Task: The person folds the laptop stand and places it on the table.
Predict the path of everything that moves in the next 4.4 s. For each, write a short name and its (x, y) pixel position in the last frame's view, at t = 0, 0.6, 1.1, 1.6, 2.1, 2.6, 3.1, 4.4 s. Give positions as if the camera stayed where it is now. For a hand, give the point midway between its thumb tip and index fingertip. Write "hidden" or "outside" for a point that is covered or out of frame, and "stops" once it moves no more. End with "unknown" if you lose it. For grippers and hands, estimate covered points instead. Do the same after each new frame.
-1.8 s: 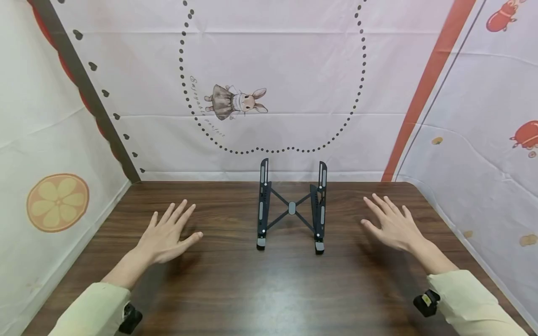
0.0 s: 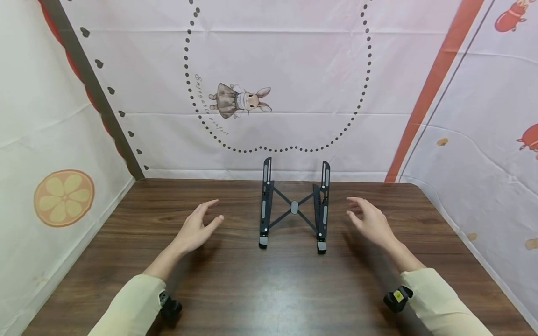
left hand: (217, 209) (229, 208) (238, 210) (247, 211) (254, 209) (258, 208) stops
right hand: (346, 206) (341, 207) (335, 207) (330, 210) (326, 211) (325, 211) (323, 211) (319, 213)

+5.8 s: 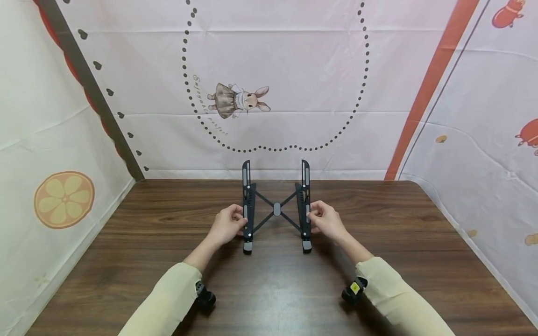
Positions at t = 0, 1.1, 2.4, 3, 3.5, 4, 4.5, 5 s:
left hand: (242, 217) (240, 217) (244, 216) (248, 217) (248, 217) (251, 217) (252, 217) (257, 217)
right hand: (305, 212) (303, 214) (302, 214) (302, 214) (300, 214) (300, 214) (298, 214) (295, 214)

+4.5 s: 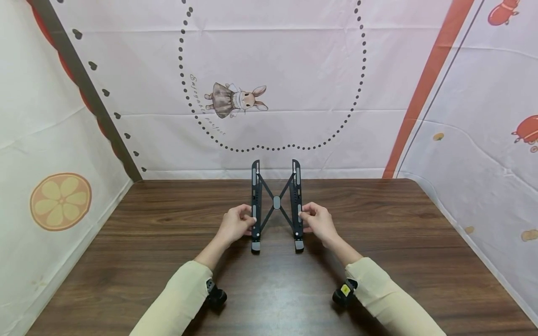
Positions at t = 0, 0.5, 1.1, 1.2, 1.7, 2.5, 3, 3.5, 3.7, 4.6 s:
left hand: (251, 216) (255, 216) (255, 217) (256, 217) (257, 217) (262, 217) (264, 217) (267, 218) stops
right hand: (297, 213) (293, 214) (289, 214) (289, 214) (287, 214) (283, 214) stops

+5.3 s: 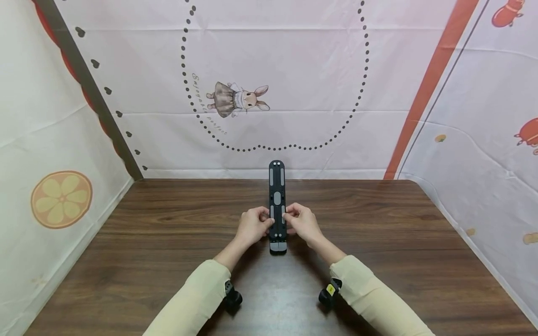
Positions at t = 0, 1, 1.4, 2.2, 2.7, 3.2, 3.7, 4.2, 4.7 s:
left hand: (269, 218) (270, 231) (273, 239) (275, 241) (271, 240) (266, 236) (259, 237) (255, 238) (252, 236)

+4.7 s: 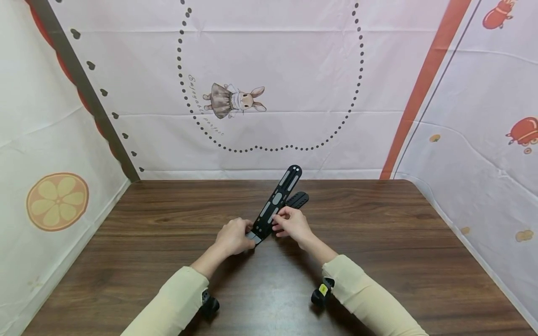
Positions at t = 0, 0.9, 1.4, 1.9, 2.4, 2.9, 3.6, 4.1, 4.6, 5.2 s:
left hand: (250, 236) (252, 238) (252, 238) (252, 238) (249, 235) (247, 232) (242, 230) (241, 228) (240, 225) (237, 220)
right hand: (270, 218) (295, 198) (299, 177) (294, 172) (297, 173) (298, 175) (299, 176) (302, 178) (301, 179) (301, 182)

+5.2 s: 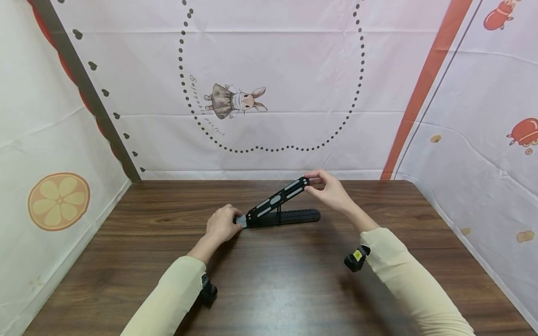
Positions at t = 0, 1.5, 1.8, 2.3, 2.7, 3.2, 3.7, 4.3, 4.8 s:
left hand: (238, 220) (234, 213) (233, 213) (242, 211) (252, 210) stops
right hand: (302, 183) (299, 190) (299, 190) (300, 190) (299, 189) (299, 190) (300, 194) (302, 219) (304, 225)

